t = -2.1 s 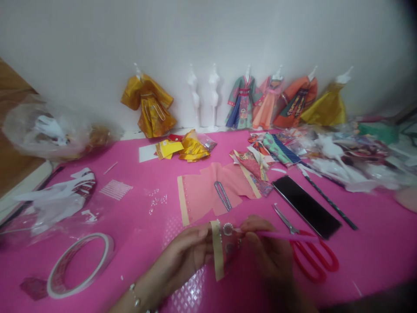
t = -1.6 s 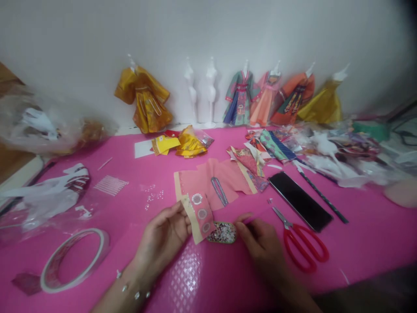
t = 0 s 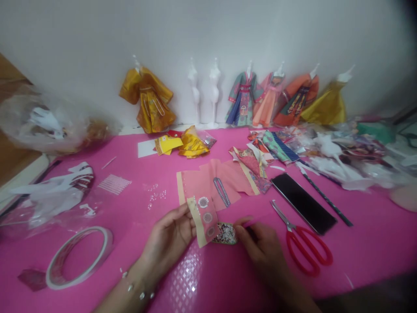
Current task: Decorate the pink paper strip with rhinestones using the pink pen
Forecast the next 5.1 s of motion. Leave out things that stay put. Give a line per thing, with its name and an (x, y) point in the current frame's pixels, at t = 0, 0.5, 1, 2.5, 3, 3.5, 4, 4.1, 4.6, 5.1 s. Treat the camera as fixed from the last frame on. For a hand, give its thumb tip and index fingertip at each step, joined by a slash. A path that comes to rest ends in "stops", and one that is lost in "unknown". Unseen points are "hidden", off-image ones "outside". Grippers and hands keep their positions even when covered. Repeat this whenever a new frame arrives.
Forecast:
pink paper strip with circles and tan edge: (205, 218) (227, 232) (229, 233) (229, 234) (229, 234) (229, 243) (230, 254) (229, 255) (227, 255) (224, 258)
pink pen: (250, 223) (280, 230) (275, 235) (272, 235) (284, 240) (264, 236) (271, 232) (271, 234) (270, 234) (269, 237)
left hand: (192, 207)/(200, 209) (206, 220)/(227, 219) (209, 227)/(235, 224) (208, 230)/(234, 227) (204, 224)/(232, 224) (214, 234)/(235, 236) (230, 247)/(235, 257) (230, 246)/(231, 259) (227, 244)/(228, 255) (228, 250)/(227, 259)
right hand: (239, 227)/(235, 233) (251, 229)/(247, 229) (243, 231)/(238, 231) (241, 231)/(236, 231) (249, 229)/(244, 226) (246, 225)/(243, 227) (244, 223)/(255, 224) (244, 223)/(255, 224) (244, 225)/(254, 226) (242, 228)/(252, 227)

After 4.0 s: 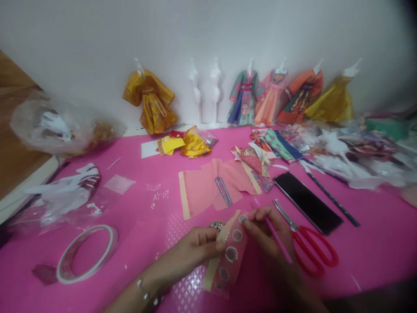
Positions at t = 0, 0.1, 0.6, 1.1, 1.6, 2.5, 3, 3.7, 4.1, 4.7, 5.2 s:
pink paper strip with circles and tan edge: (228, 252) (227, 253) (225, 253) (222, 255) (220, 276) (242, 282) (247, 264) stops
pink pen: (272, 231) (272, 233) (271, 233) (270, 236) (270, 235) (283, 270) (248, 242) (292, 223) (314, 246) (267, 227) (270, 215)
small oval rhinestone tray: (218, 227) (218, 227) (218, 227) (218, 227) (218, 227) (218, 227) (223, 231) (235, 215) stops
left hand: (230, 246)/(235, 255) (230, 245)/(232, 257) (228, 242)/(229, 254) (229, 248)/(228, 257) (226, 277)/(227, 270) (212, 275)/(208, 267) (208, 224)/(204, 228) (221, 253)/(229, 257) (215, 242)/(219, 248) (214, 232)/(213, 244) (216, 233)/(213, 245)
right hand: (245, 221)/(256, 222) (245, 222)/(257, 223) (244, 223)/(256, 225) (243, 227)/(253, 226) (243, 226)/(256, 227) (267, 256)/(267, 255) (240, 245)/(235, 229) (279, 221)/(277, 215) (299, 236)/(287, 222) (271, 222)/(252, 215) (279, 205)/(263, 197)

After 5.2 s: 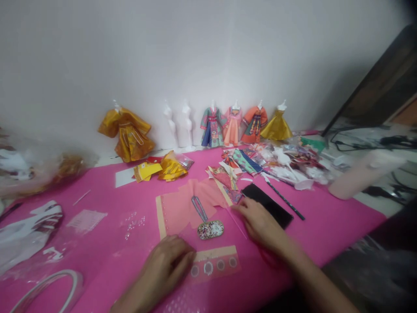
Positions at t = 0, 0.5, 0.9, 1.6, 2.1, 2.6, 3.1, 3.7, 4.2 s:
pink paper strip with circles and tan edge: (210, 265) (210, 265) (210, 265) (201, 266) (203, 266) stops
red-handled scissors: (266, 251) (264, 236) (266, 236) (232, 268) (231, 270) (230, 270) (230, 270) (241, 268) (237, 269)
left hand: (192, 251)/(190, 265) (191, 251)/(189, 265) (190, 247)/(193, 254) (194, 261)/(190, 271) (198, 267)/(190, 277) (197, 269)/(188, 277) (200, 268)/(188, 277) (185, 243)/(189, 249) (185, 248)/(189, 250)
right hand: (246, 214)/(233, 209) (266, 236)/(268, 235) (271, 247)/(265, 231) (238, 276)/(228, 272) (237, 275)/(227, 274) (237, 275)/(227, 274) (239, 275)/(225, 272) (247, 274)/(233, 260) (246, 279)/(230, 266)

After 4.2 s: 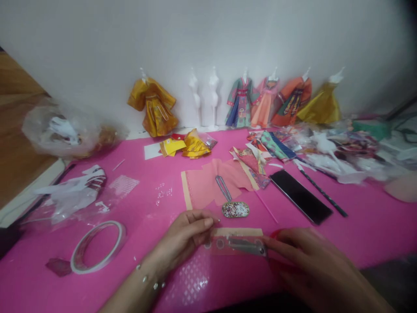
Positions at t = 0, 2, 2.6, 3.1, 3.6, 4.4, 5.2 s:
red-handled scissors: (270, 250) (291, 255) (298, 307) (302, 311) (295, 301) (296, 231) (308, 240)
left hand: (215, 221)/(217, 223) (194, 216)/(195, 205) (234, 279)/(235, 258) (236, 284)/(241, 272) (234, 276)/(236, 276) (229, 259)/(225, 240) (252, 292)/(239, 254)
right hand: (276, 260)/(259, 245) (301, 267)/(288, 252) (301, 307)/(278, 290) (300, 305)/(279, 292) (294, 295)/(277, 289) (297, 235)/(293, 223) (261, 292)/(259, 295)

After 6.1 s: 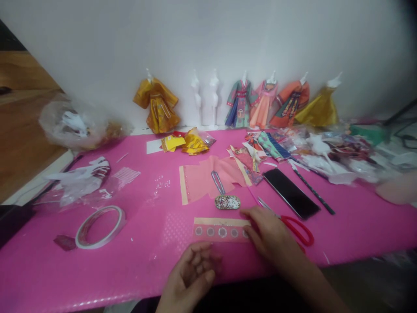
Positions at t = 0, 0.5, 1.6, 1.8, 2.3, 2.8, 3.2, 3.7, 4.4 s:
pink paper strip with circles and tan edge: (222, 230) (221, 229) (231, 257) (231, 257) (233, 254) stops
left hand: (214, 267)/(211, 248) (228, 279)/(238, 264) (248, 263)/(244, 275) (244, 259)/(242, 288) (245, 264)/(242, 286) (246, 263)/(247, 290) (246, 263)/(249, 291) (246, 262)/(248, 294) (241, 264)/(246, 295)
right hand: (250, 224)/(241, 216) (239, 225)/(237, 212) (238, 257)/(241, 270) (237, 257)/(240, 271) (238, 256)/(239, 268) (241, 257)/(244, 271) stops

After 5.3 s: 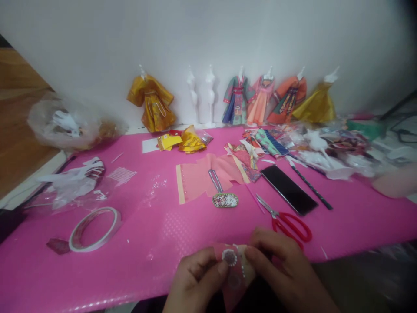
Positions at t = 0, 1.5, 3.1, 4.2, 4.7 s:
pink paper strip with circles and tan edge: (233, 263) (237, 259) (224, 243) stops
left hand: (233, 256)/(240, 289) (227, 239)/(247, 285) (228, 266)/(227, 268) (239, 263)/(238, 263) (234, 268)/(238, 263)
right hand: (244, 246)/(256, 272) (240, 253)/(248, 284) (245, 234)/(239, 231) (247, 254)/(245, 271) (249, 262)/(250, 275)

